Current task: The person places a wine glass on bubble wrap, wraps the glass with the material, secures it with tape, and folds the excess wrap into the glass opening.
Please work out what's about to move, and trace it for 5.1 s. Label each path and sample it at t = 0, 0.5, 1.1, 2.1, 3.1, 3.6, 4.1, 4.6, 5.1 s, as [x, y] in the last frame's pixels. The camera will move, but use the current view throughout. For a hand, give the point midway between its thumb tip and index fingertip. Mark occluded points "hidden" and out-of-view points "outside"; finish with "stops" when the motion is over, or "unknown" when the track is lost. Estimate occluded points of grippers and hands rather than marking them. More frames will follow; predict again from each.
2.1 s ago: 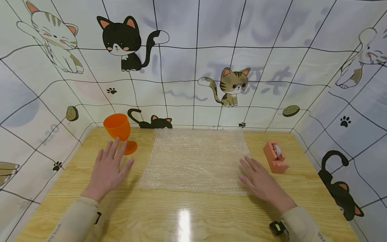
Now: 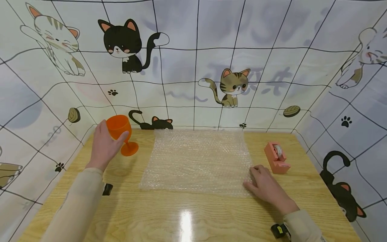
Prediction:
orange plastic wine glass: [122, 134] [122, 134] [122, 134] [123, 134] [137, 134] [144, 135] [149, 135] [152, 136] [154, 136]
left hand: [117, 125] [117, 125] [119, 125] [118, 124] [133, 126] [141, 126] [145, 127] [149, 127] [151, 127]

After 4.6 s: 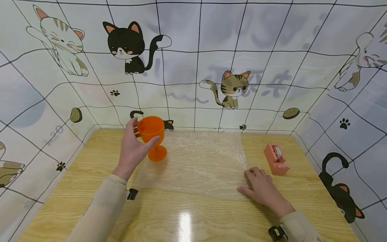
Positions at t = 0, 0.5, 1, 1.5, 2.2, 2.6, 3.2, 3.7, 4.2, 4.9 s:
orange plastic wine glass: [153, 136] [155, 136] [159, 138] [164, 140] [176, 142] [185, 146] [196, 151] [201, 155] [207, 157] [218, 160]
left hand: [150, 127] [153, 127] [157, 129] [161, 130] [174, 133] [184, 136] [197, 141] [203, 145] [209, 147] [220, 150]

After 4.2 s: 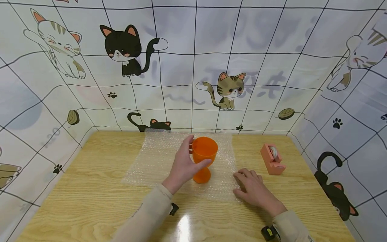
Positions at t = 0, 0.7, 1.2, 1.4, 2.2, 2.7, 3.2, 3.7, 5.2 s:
orange plastic wine glass: [204, 157] [214, 161] [216, 162] [217, 162] [221, 167] [223, 169] stops
left hand: [205, 148] [216, 151] [218, 154] [221, 156] stops

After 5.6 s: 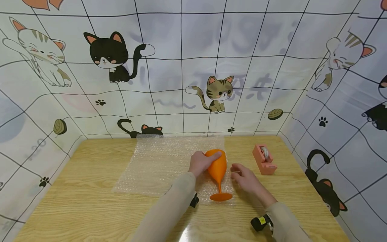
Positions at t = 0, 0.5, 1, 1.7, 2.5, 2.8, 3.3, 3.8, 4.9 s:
orange plastic wine glass: [218, 173] [217, 174] [215, 173] [211, 173] [207, 173] [205, 174] stops
left hand: [216, 156] [214, 155] [211, 152] [210, 149] [210, 158] [208, 160] [211, 162] [210, 162] [207, 162]
right hand: [234, 169] [229, 167] [224, 166] [218, 167] [213, 167] [215, 166] [213, 169] stops

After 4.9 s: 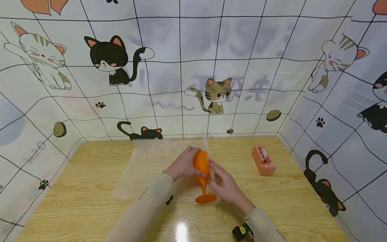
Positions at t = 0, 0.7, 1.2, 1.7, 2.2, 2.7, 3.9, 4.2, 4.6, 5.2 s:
left hand: [206, 163] [207, 161] [209, 161] [210, 161] [209, 163] [209, 163] [207, 164] [205, 164] [203, 164] [196, 165]
right hand: [211, 172] [215, 171] [215, 171] [213, 169] [213, 167] [210, 169] [211, 167] [210, 167] [207, 167] [201, 167]

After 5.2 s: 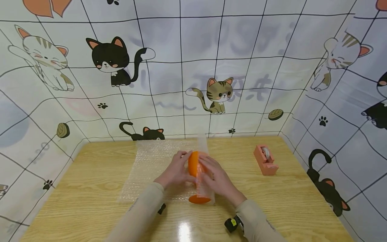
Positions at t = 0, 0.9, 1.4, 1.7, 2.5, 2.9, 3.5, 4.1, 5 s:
left hand: [198, 165] [192, 159] [193, 160] [190, 161] [186, 162] [188, 164] [187, 166] [187, 168] [185, 169]
right hand: [202, 167] [195, 166] [196, 163] [198, 161] [198, 162] [200, 162] [199, 164] [200, 162] [196, 163]

